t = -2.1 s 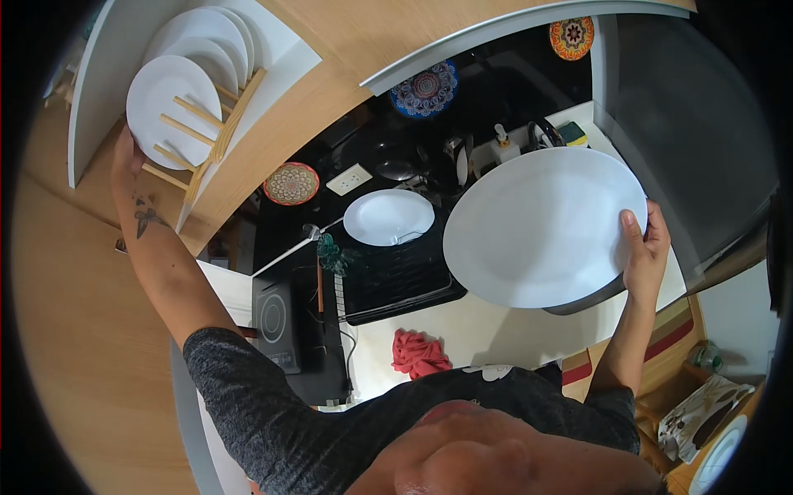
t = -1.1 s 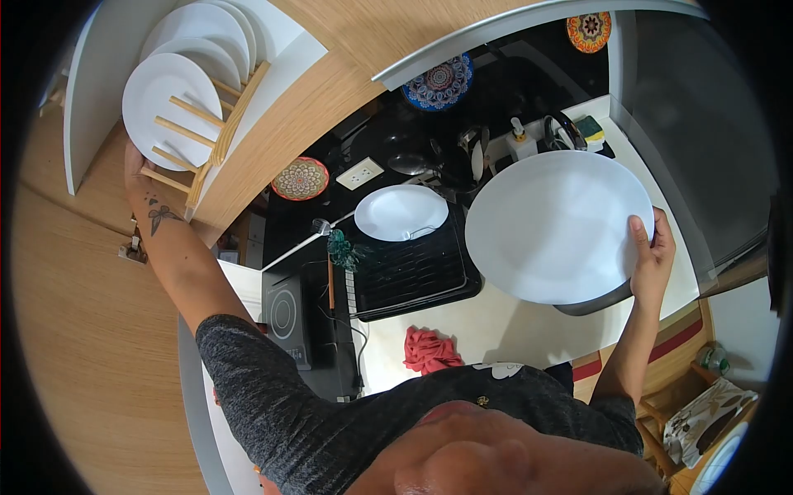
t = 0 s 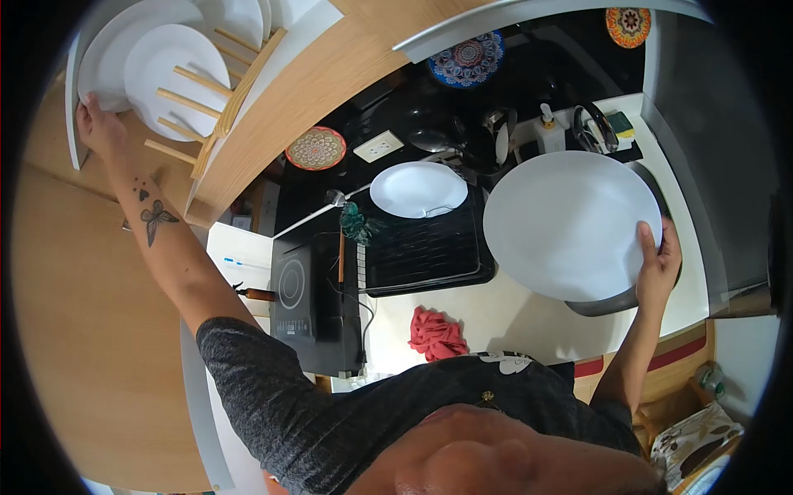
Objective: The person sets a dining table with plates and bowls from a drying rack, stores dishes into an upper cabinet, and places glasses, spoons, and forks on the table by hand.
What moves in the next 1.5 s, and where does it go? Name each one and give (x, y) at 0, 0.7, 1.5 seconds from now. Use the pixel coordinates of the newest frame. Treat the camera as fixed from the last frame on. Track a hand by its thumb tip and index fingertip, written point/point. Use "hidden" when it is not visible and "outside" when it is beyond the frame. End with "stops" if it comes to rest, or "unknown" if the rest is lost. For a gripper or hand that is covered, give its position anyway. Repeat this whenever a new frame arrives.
medium white plate: (121, 52) (65, 126) (57, 159)
left hand: (87, 94)/(93, 89) (43, 190)/(47, 183) (29, 247)/(34, 237)

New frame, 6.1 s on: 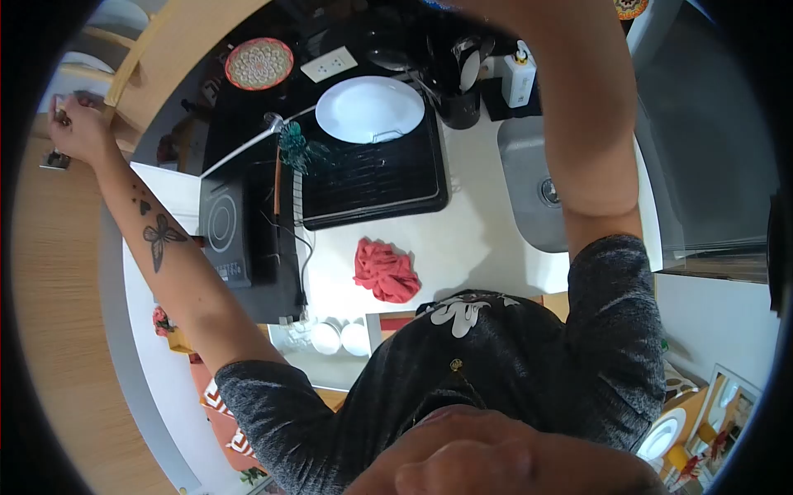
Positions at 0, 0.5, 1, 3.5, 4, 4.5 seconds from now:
white dinner plate: (369, 110) (362, 112) (352, 109) hidden hidden hidden
wooden plate rack: (124, 68) (124, 68) (124, 68) hidden outside outside

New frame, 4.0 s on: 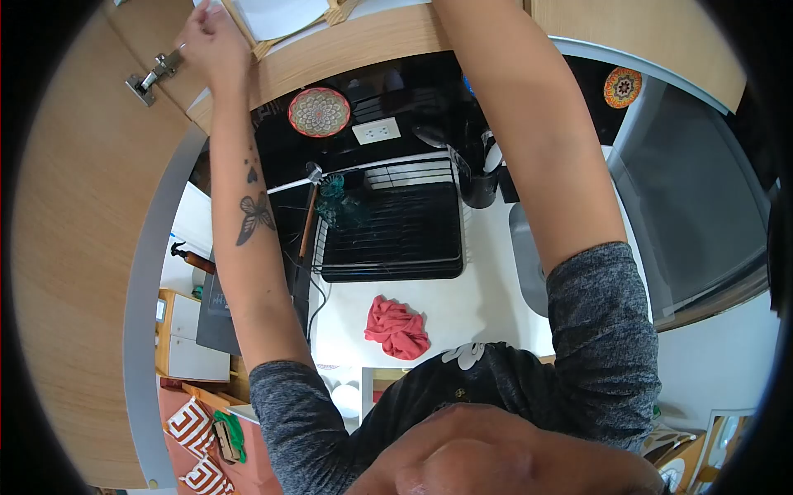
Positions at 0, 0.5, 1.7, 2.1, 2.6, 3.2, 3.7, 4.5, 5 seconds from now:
wooden plate rack: (304, 27) (304, 27) (310, 17) (321, 10) (316, 12) (303, 12) (303, 12) hidden hidden
red cloth: (396, 328) (396, 328) (436, 271) outside outside (482, 100) (220, 62) (437, 325) (429, 333)

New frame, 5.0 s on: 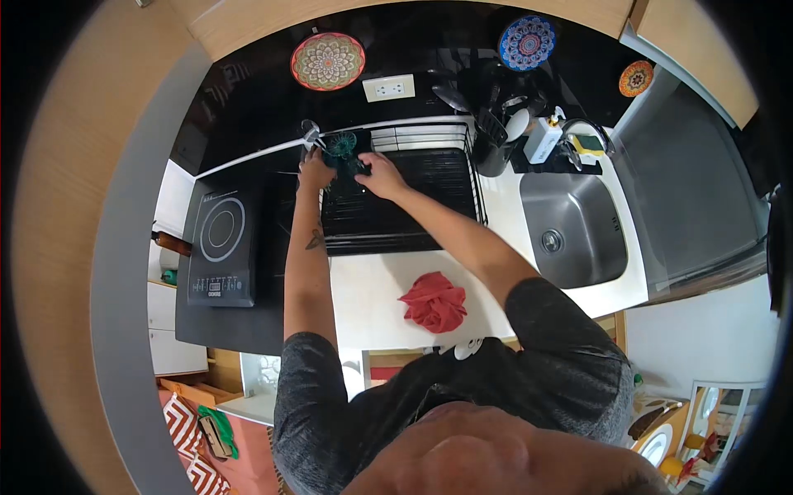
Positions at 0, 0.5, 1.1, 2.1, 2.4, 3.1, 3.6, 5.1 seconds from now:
green glass tumbler: (330, 163) (332, 172) (586, 370) (682, 473) (683, 459) (681, 473) stops
green stemmed glass: (347, 153) (420, 164) (588, 437) outside outside (671, 475) (674, 472) hidden
left hand: (333, 166)/(317, 141) (344, 180)/(320, 150) (564, 353)/(570, 333) (679, 466)/(675, 467) (674, 459)/(679, 452) (668, 476)/(678, 467) (671, 471)/(682, 460) (672, 431)/(674, 424)
right hand: (356, 171)/(359, 153) (415, 155)/(417, 156) (605, 425)/(600, 422) outside outside (678, 477)/(680, 472) (679, 477)/(680, 471) outside

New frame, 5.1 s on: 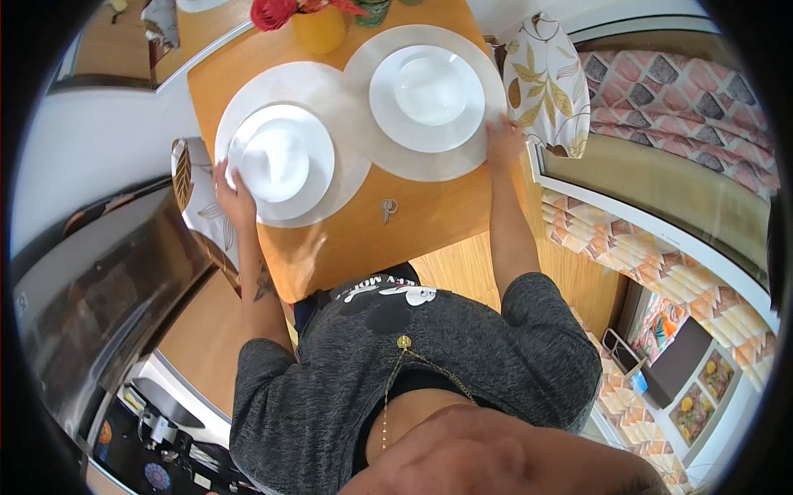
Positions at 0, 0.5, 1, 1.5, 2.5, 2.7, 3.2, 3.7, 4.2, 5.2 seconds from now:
green glass tumbler: (370, 11) (370, 11) (370, 11) (370, 11) outside outside (387, 16) outside (408, 2) (408, 2)
yellow vase with flowers: (320, 26) (320, 26) (320, 26) (320, 26) (353, 10) outside stops
wooden dining table: (359, 142) (365, 142) (370, 139) (381, 136) (376, 124) stops
left hand: (234, 166)/(225, 157) (257, 238)/(252, 246) (266, 233)/(259, 238) (276, 226)/(268, 229) (377, 11)/outside outside (334, 17)/outside (399, 52)/(393, 31) (408, 63)/(397, 43) (308, 309)/(297, 302)
right hand: (490, 121)/(505, 114) (506, 149)/(517, 155) (517, 151)/(524, 160) (528, 145)/(537, 148) (405, 3)/outside (409, 6)/outside (401, 26)/(404, 16) (419, 4)/outside (498, 48)/(497, 47) (308, 131)/(299, 119)

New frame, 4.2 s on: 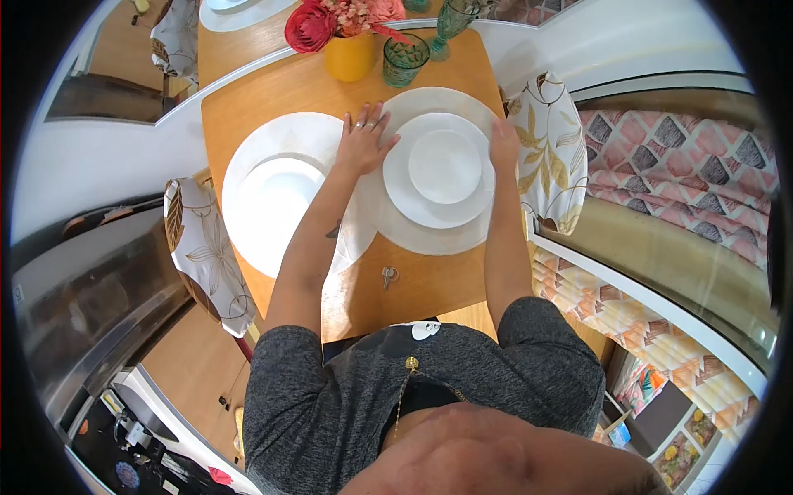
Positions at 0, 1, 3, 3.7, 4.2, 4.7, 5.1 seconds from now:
left hand: (396, 134)/(387, 109) (280, 368)/(271, 360) unknown
right hand: (493, 118)/(494, 115) (278, 222)/(270, 209) unknown

